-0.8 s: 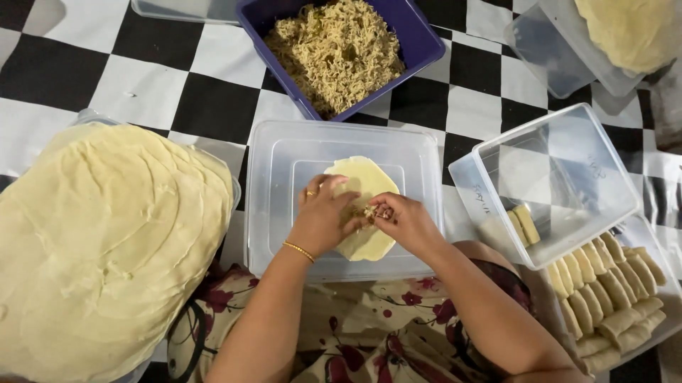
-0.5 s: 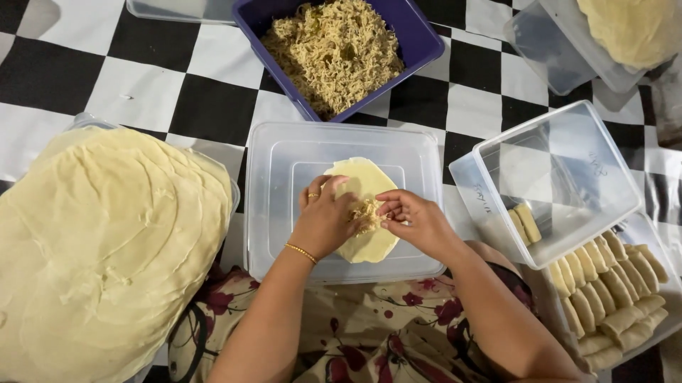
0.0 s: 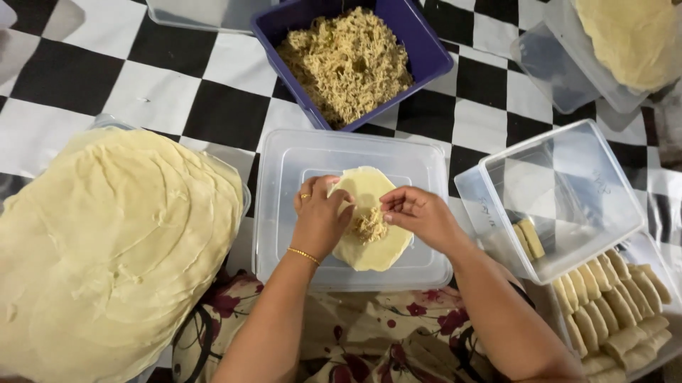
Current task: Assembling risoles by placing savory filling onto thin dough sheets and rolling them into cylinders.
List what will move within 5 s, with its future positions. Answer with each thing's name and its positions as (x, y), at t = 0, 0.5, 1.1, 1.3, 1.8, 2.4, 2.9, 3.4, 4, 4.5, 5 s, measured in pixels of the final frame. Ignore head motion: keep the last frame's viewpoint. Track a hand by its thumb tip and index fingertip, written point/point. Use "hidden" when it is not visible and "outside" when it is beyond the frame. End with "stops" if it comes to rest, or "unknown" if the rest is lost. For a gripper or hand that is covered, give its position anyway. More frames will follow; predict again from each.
small clump of shredded filling: (371, 224) (371, 224) (367, 228) (372, 226) (372, 228) (371, 232) (362, 238) (362, 235) (362, 235) (357, 238) (358, 230)
left hand: (353, 211)/(348, 203) (351, 211)/(347, 204) (357, 226)/(352, 216) (358, 235)/(352, 220) (357, 230)/(347, 220) (355, 238)/(347, 225) (345, 242)/(345, 231) (311, 210)/(278, 179) (333, 258)/(331, 253) (340, 248)/(338, 224) (341, 248)/(339, 225)
right hand: (384, 217)/(382, 199) (382, 64)/(389, 56) (375, 225)/(371, 215) (377, 245)/(371, 213) (373, 248)/(371, 217) (371, 243)/(366, 222) (375, 249)/(376, 236) (376, 260)/(374, 249) (367, 261)/(374, 258) (377, 243)/(377, 238) (374, 253)/(377, 247)

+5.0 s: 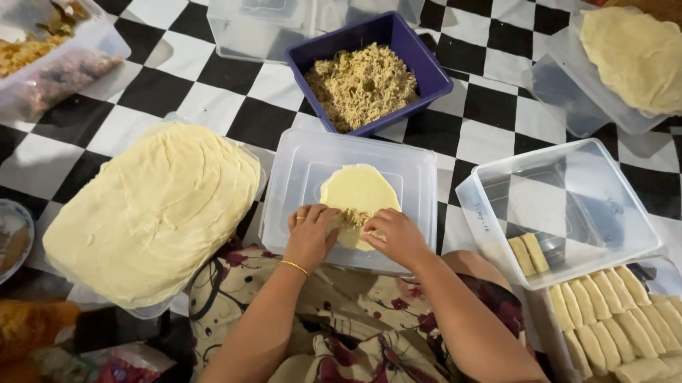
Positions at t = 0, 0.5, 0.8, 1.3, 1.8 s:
left hand: (338, 234)/(338, 214) (296, 168)/(278, 156) (290, 163)/(276, 154) stops
right hand: (365, 238)/(369, 234) (380, 197)/(383, 186) (359, 130)/(359, 126) (355, 118)/(357, 120) (370, 95)/(374, 95)

